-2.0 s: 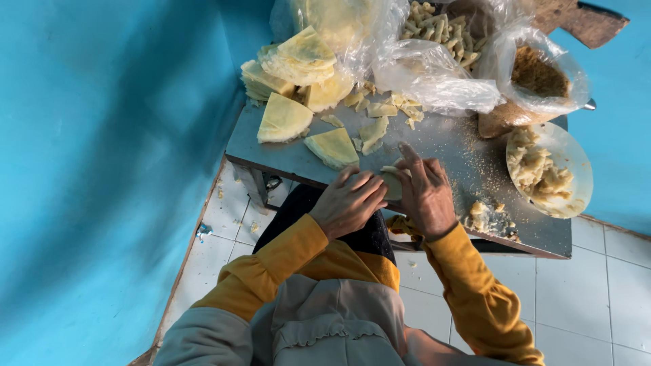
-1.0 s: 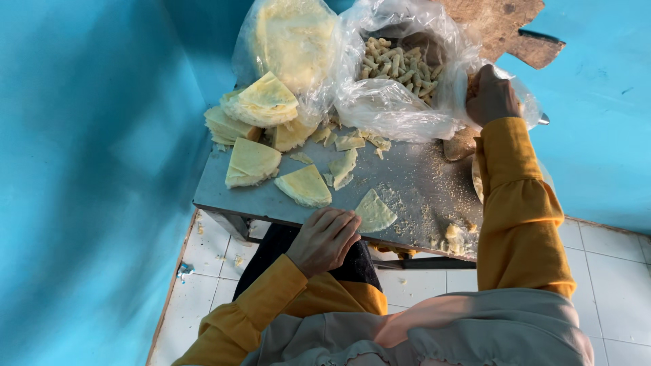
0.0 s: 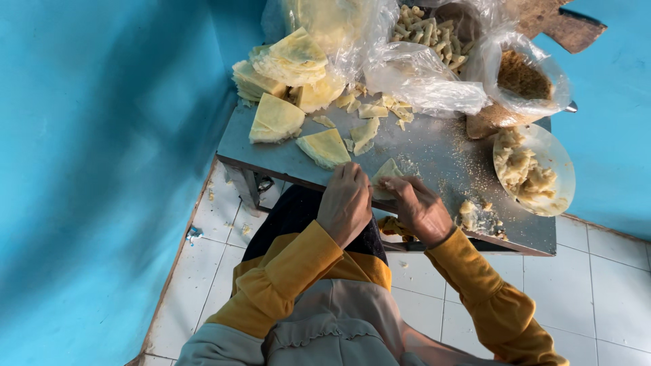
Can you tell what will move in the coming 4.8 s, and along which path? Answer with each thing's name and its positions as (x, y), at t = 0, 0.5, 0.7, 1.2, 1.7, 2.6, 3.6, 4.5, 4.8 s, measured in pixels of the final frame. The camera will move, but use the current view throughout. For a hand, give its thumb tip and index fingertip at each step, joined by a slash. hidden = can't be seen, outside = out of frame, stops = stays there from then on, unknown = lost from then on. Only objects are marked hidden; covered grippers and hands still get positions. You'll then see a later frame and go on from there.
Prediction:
thin pale yellow pastry wrapper: (387, 180) (392, 180) (392, 179) (391, 170) (393, 170) (394, 163) hidden hidden hidden
left hand: (370, 190)/(364, 184) (379, 191)/(379, 185) (379, 201)/(386, 189) (378, 192)/(383, 181) (381, 189)/(383, 180) (380, 181)/(383, 169) (328, 146)/(334, 116) (304, 136)/(314, 127) (314, 145)/(320, 128)
right hand: (387, 199)/(391, 182) (417, 180)/(419, 171) (416, 185)/(417, 166) (400, 193)/(401, 164) (401, 187)/(405, 161) (402, 172)/(407, 151) (414, 146)/(423, 125) (337, 143)/(340, 113) (342, 139)/(349, 109)

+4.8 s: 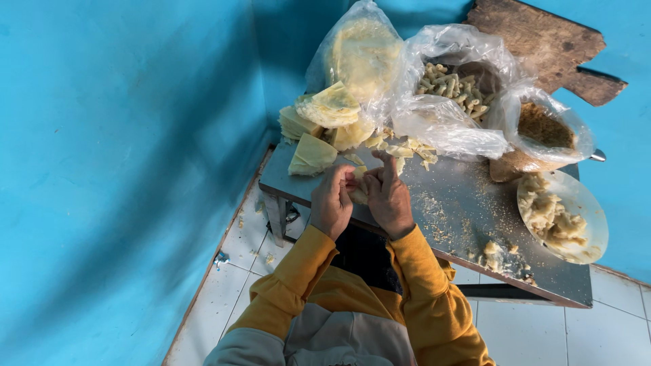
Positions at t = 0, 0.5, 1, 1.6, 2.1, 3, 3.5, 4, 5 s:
thin pale yellow pastry wrapper: (358, 183) (475, 166) (415, 220) (411, 225) (411, 225) (411, 225) (410, 223) (410, 225) (404, 223)
left hand: (343, 182)/(350, 167) (356, 187)/(357, 174) (402, 245)/(398, 230) (390, 242)/(394, 228) (392, 239)/(395, 228) (394, 239)/(396, 229) (394, 239)/(395, 229) (391, 240)/(394, 229) (390, 227)/(382, 218)
right hand: (369, 178)/(377, 152) (464, 187)/(492, 163) (507, 256)/(504, 229) (522, 283)/(501, 255) (453, 232)/(430, 216) (410, 244)/(409, 211) (428, 241)/(415, 224) (524, 120)/(524, 107) (413, 218)/(419, 207)

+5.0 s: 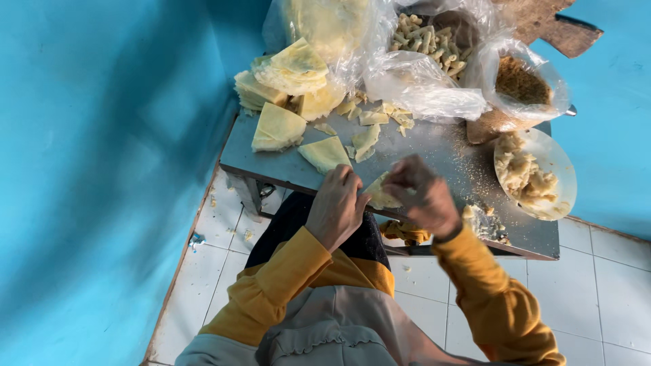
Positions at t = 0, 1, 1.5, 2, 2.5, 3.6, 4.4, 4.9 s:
thin pale yellow pastry wrapper: hidden hidden hidden hidden hidden hidden (326, 137) (398, 147)
left hand: (368, 198)/(358, 188) (371, 205)/(381, 192) (376, 200)/(382, 192) (375, 203)/(378, 193) (375, 195)/(376, 186) (314, 154)/(318, 123) (316, 150)/(313, 129) (319, 153)/(322, 142)
right hand: (391, 186)/(397, 174) (414, 197)/(413, 178) (393, 206)/(393, 193) (397, 197)/(404, 179) (394, 190)/(402, 161) (469, 120)/(483, 99) (329, 154)/(336, 119) (423, 138)/(441, 109)

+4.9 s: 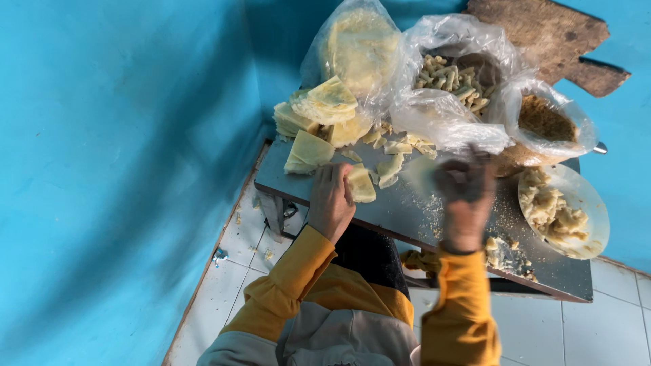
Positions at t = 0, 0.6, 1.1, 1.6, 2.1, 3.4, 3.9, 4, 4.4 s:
thin pale yellow pastry wrapper: (421, 177) (418, 223) stops
left hand: (345, 180)/(348, 169) (398, 242)/(401, 229) (396, 239)/(398, 231) (394, 239)/(396, 231) stops
right hand: (446, 170)/(465, 143) (509, 248)/(514, 222) (534, 292)/(501, 265) (540, 275)/(522, 261) (432, 228)/(408, 202) (442, 226)/(420, 197) (565, 136)/(553, 118) (554, 118)/(548, 103) (524, 120)/(529, 108)

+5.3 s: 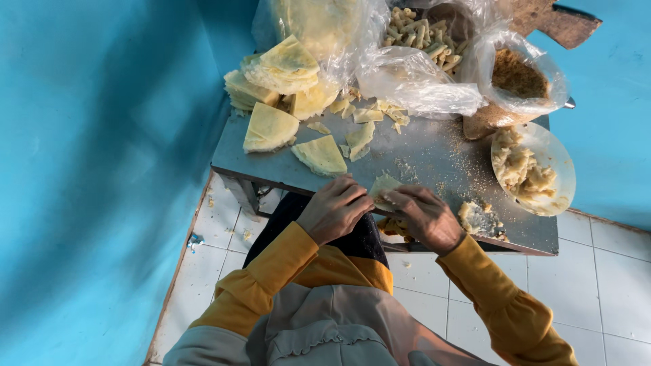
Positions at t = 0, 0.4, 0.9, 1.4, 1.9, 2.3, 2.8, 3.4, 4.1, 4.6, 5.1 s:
thin pale yellow pastry wrapper: (386, 191) (391, 193) (388, 190) (387, 183) (389, 184) (389, 181) hidden hidden (384, 170) hidden hidden
left hand: (369, 208)/(368, 204) (373, 208)/(379, 198) (378, 211)/(385, 201) (381, 201)/(385, 191) (382, 193)/(383, 187) (380, 198)/(379, 191) (375, 197)/(376, 186) (380, 205)/(376, 185) (371, 175)/(365, 139) (301, 140)/(309, 120) (294, 141)/(305, 128)
right hand: (396, 215)/(390, 194) (418, 189)/(414, 175) (409, 201)/(408, 172) (394, 192)/(400, 151) (397, 193)/(394, 145) (394, 190)/(394, 153) (395, 190)/(396, 154) (395, 192)/(395, 167) (399, 176)/(389, 147) (464, 56)/(457, 12) (335, 153)/(337, 117)

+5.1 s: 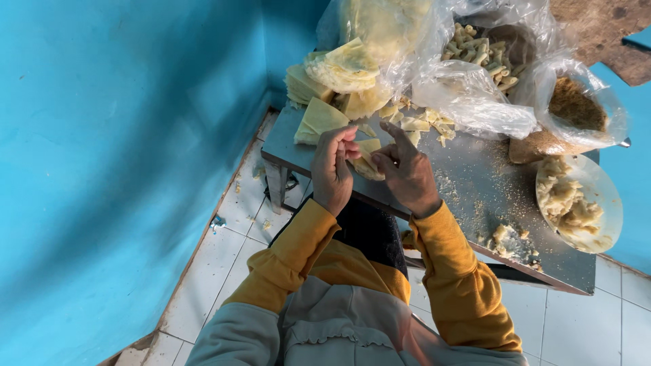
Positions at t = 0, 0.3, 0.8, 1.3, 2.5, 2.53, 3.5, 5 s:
thin pale yellow pastry wrapper: hidden (365, 157) (361, 152) (359, 151) (420, 196) stops
left hand: (341, 140)/(354, 129) (346, 138)/(352, 125) (354, 152)/(343, 130) (348, 155)/(344, 137) (398, 217)/(401, 201) (398, 217)/(401, 202) (397, 220)/(405, 205) (395, 218)/(414, 206)
right hand: (377, 157)/(385, 122) (376, 158)/(383, 126) (368, 163)/(377, 131) (366, 159)/(373, 132) (502, 227)/(499, 216) (515, 233)/(510, 216) (546, 259)/(525, 249) (451, 204)/(427, 180)

